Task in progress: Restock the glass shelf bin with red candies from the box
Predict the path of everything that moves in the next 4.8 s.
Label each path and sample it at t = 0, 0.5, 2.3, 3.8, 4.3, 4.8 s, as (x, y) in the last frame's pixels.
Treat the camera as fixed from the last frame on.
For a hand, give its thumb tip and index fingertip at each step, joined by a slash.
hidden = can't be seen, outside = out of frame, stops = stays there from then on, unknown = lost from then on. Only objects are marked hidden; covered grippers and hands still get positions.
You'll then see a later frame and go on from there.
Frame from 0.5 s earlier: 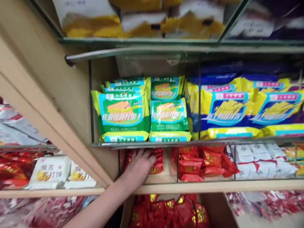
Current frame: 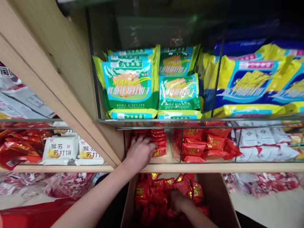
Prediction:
red candy packet with gold lettering: hidden (180, 202) (179, 168) hidden hidden hidden
left hand: (154, 149)/(157, 148) (152, 149)/(154, 149) (166, 176)/(168, 164) (169, 151)/(166, 136) (172, 154)/(166, 136) (165, 153)/(165, 140)
right hand: (171, 200)/(171, 197) (183, 201)/(181, 195) (185, 173)/(181, 162) (187, 218)/(179, 209) (177, 193)/(174, 180) (181, 201)/(177, 184)

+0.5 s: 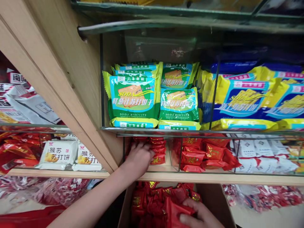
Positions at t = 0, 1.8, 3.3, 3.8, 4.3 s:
red candy packet with gold lettering: (178, 213) (178, 177) hidden hidden hidden
left hand: (151, 155)/(153, 156) (165, 185)/(167, 172) (168, 158)/(166, 142) (171, 161)/(166, 143) (164, 161)/(165, 147)
right hand: (181, 212)/(179, 205) (183, 183)/(180, 170) outside/(177, 221) (175, 203)/(172, 189) (179, 212)/(175, 193)

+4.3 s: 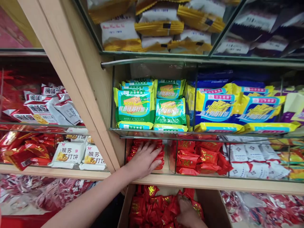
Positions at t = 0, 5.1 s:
left hand: (161, 164)/(163, 152) (185, 198)/(186, 184)
right hand: (179, 222)/(175, 202) (197, 184)/(194, 194)

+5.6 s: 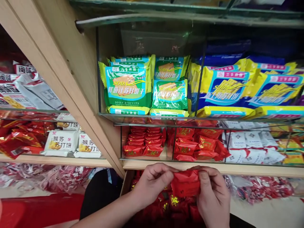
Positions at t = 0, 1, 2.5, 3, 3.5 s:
red candy packet with gold lettering: (186, 183) (172, 157) (165, 142) stops
left hand: (172, 169)/(178, 171) (158, 155)/(166, 144) (167, 154)/(169, 141) (163, 163)/(163, 149) (146, 162)/(143, 145)
right hand: (199, 171)/(197, 173) (172, 168)/(175, 159) (177, 190)/(177, 188) (175, 198)/(171, 192) (187, 190)/(181, 184)

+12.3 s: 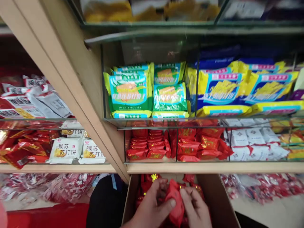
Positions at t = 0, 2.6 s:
left hand: (175, 201)/(170, 185) (138, 180)/(141, 167)
right hand: (180, 192)/(179, 198) (144, 137)/(143, 133)

